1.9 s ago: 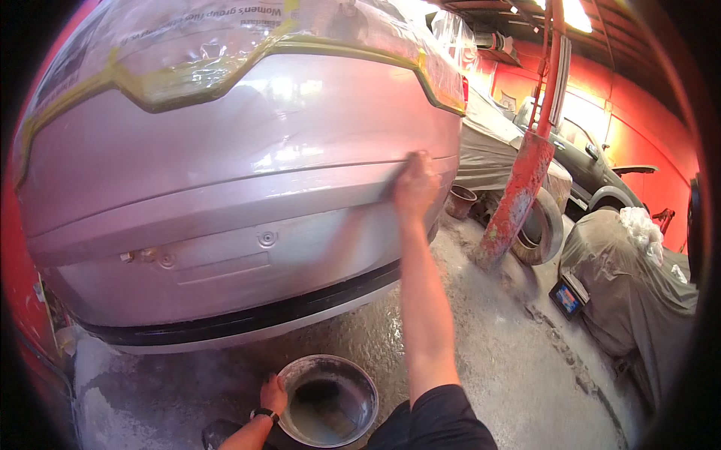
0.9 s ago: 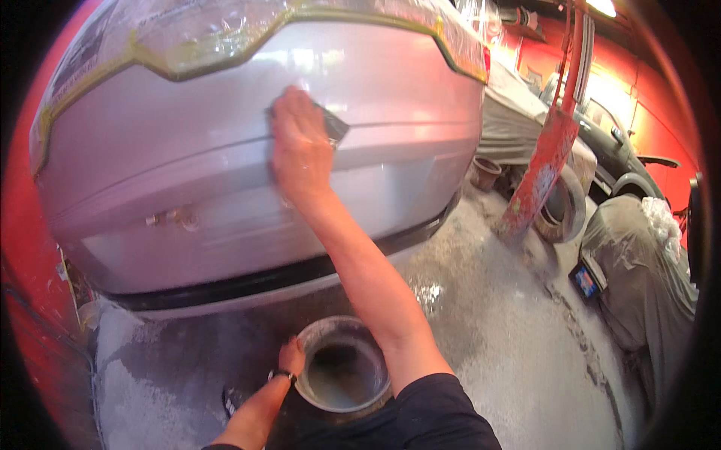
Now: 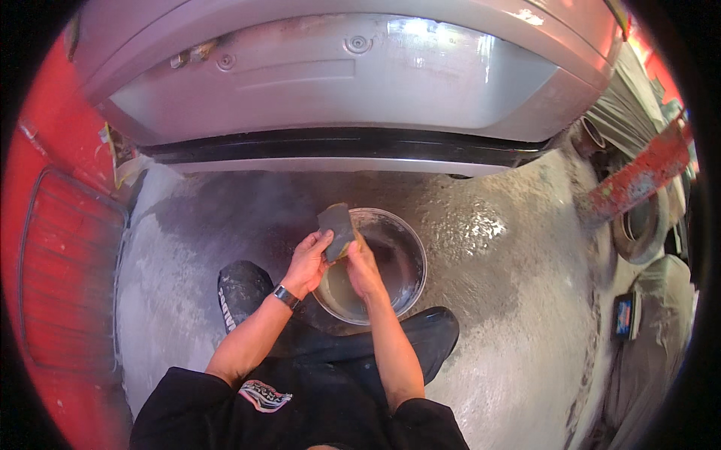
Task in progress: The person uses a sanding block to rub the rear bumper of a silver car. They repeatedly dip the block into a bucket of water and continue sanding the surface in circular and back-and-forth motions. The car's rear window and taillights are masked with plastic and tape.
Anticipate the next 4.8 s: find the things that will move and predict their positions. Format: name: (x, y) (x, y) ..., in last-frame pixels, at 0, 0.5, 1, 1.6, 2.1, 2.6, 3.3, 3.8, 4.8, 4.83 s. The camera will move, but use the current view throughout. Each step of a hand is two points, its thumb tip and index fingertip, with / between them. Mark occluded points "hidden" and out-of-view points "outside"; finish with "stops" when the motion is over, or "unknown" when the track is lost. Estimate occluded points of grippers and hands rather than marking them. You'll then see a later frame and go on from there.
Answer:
dark grey sandpaper pad: (337, 231) (348, 245) (324, 251) hidden hidden hidden (177, 2) (180, 8) (181, 14) (195, 9)
round water bucket: (368, 267) (351, 267) (320, 262) (296, 273) (263, 271) (256, 262) (240, 267) stops
left hand: (330, 233)/(333, 235) (300, 277)/(291, 272) (308, 213)/(309, 212) (271, 265)/(270, 246) (265, 236)/(272, 229) (270, 231)/(273, 231) (274, 225)/(273, 225) (270, 225)/(269, 226) (271, 232)/(272, 232) (273, 231)/(274, 231)
right hand: (351, 237)/(347, 224) (353, 244)/(344, 235) (339, 266)/(336, 262) (321, 276)/(327, 276) (293, 259)/(309, 247) (294, 259)/(305, 246) (197, 41)/(159, 11) (188, 40)/(178, 5) (169, 61)/(159, 43) (182, 53)/(173, 34)

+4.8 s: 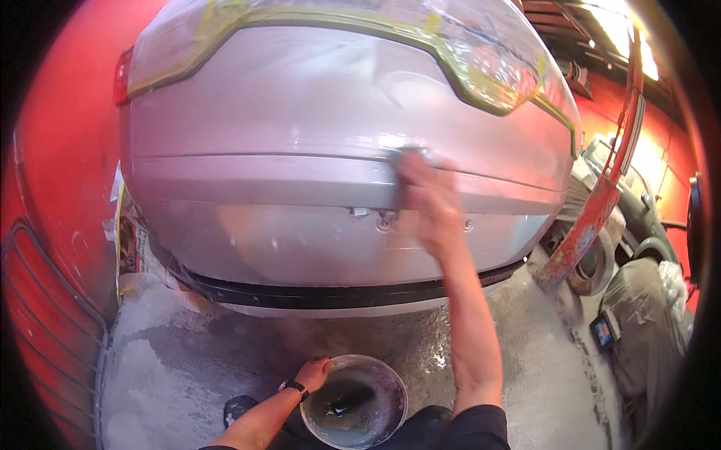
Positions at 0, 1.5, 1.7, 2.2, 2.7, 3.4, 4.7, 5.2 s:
dark grey sandpaper pad: (408, 163) (510, 158) (463, 146) (404, 115) (449, 125) (439, 117) (487, 134) (510, 136)
right hand: (373, 196)/(361, 169) (500, 162)/(517, 147) (444, 149)/(462, 125) (405, 143)/(417, 107) (447, 149)/(456, 117) (434, 138)/(444, 112) (469, 134)/(485, 118) (483, 121)/(503, 116)

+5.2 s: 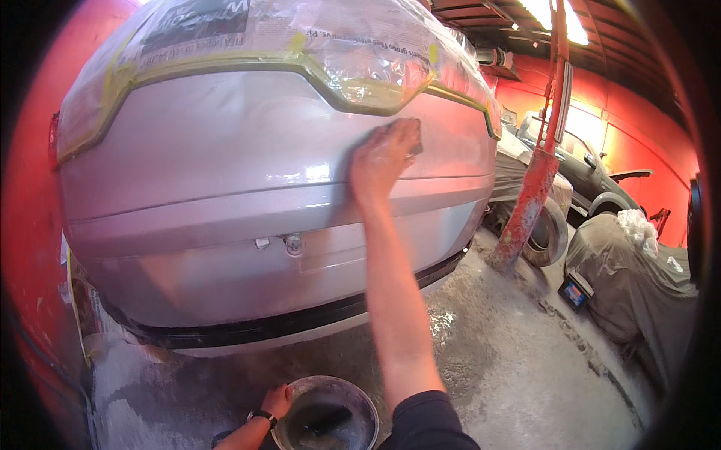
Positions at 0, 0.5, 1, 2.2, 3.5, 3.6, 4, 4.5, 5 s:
dark grey sandpaper pad: (406, 137) (379, 144) (303, 142) (407, 191) (418, 145) (394, 143) (361, 138) (420, 139) (427, 137)
right hand: (374, 130)/(397, 119) (352, 153)/(374, 131) (290, 171)/(291, 138) (407, 215)/(405, 180) (390, 149)/(388, 125) (377, 154)/(372, 128) (343, 153)/(336, 129) (395, 145)/(387, 123) (408, 135)/(407, 112)

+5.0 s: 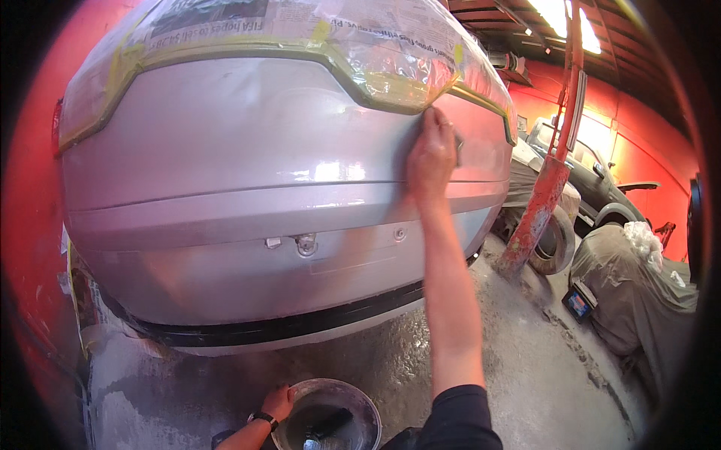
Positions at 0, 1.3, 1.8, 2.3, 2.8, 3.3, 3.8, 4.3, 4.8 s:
dark grey sandpaper pad: (448, 137) (401, 142) (366, 127) (443, 149) (417, 144) (320, 154) (325, 153) (432, 158) (433, 185)
right hand: (428, 134)/(429, 110) (362, 135)/(361, 110) (334, 125)/(334, 101) (416, 141)/(416, 119) (385, 145)/(386, 124) (306, 170)/(307, 137) (316, 175)/(315, 143) (392, 160)/(394, 137) (421, 182)/(428, 166)

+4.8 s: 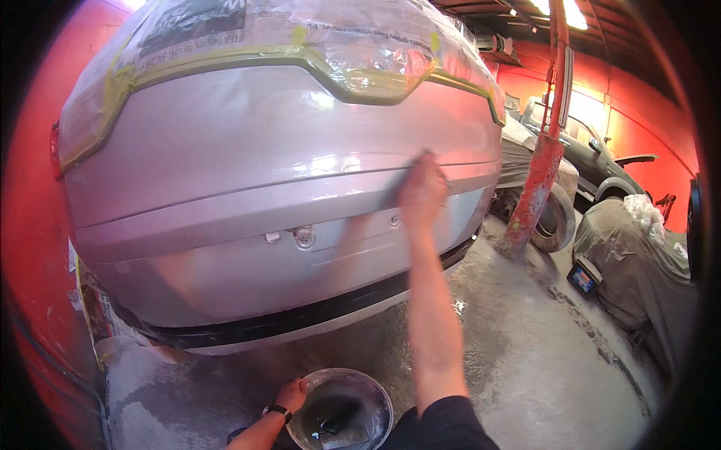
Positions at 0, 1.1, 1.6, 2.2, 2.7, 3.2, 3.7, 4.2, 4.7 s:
dark grey sandpaper pad: (426, 171) (412, 141) (448, 149) (332, 178) (394, 284) (343, 356) (359, 383) (359, 382) (352, 382)
left hand: (307, 379)/(302, 382) (302, 382)/(296, 385) (304, 380)/(298, 383) (301, 380)/(294, 383) (304, 387)/(294, 375) (339, 380)/(348, 386) (315, 425)/(314, 414) (325, 423)/(322, 406) (342, 429)/(339, 423)
right hand: (414, 169)/(420, 153) (379, 153)/(384, 131) (430, 146)/(431, 135) (318, 189)/(323, 155) (395, 278)/(391, 268) (362, 369)/(364, 350) (358, 387)/(359, 372) (356, 389)/(357, 373) (357, 393)/(355, 374)

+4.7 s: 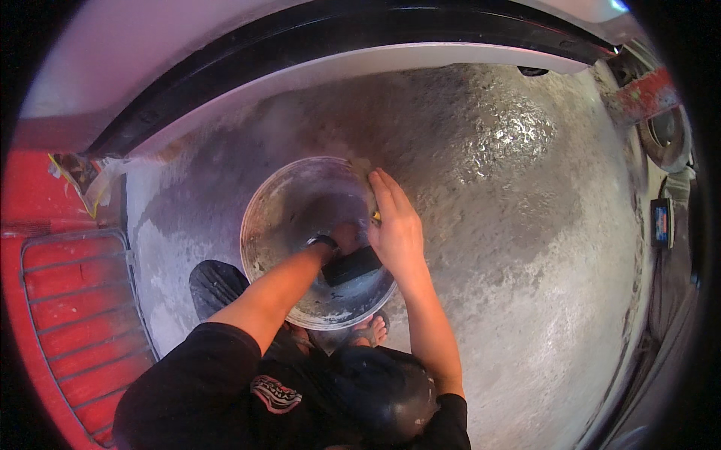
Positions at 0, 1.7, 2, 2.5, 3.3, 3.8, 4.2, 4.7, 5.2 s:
dark grey sandpaper pad: (366, 186) (369, 185) (372, 183) (364, 188) (397, 55) hidden hidden hidden hidden
right hand: (370, 206)/(373, 173) (372, 208)/(374, 174) (372, 197)/(373, 164) (369, 209)/(351, 172) (322, 207)/(315, 201) unknown

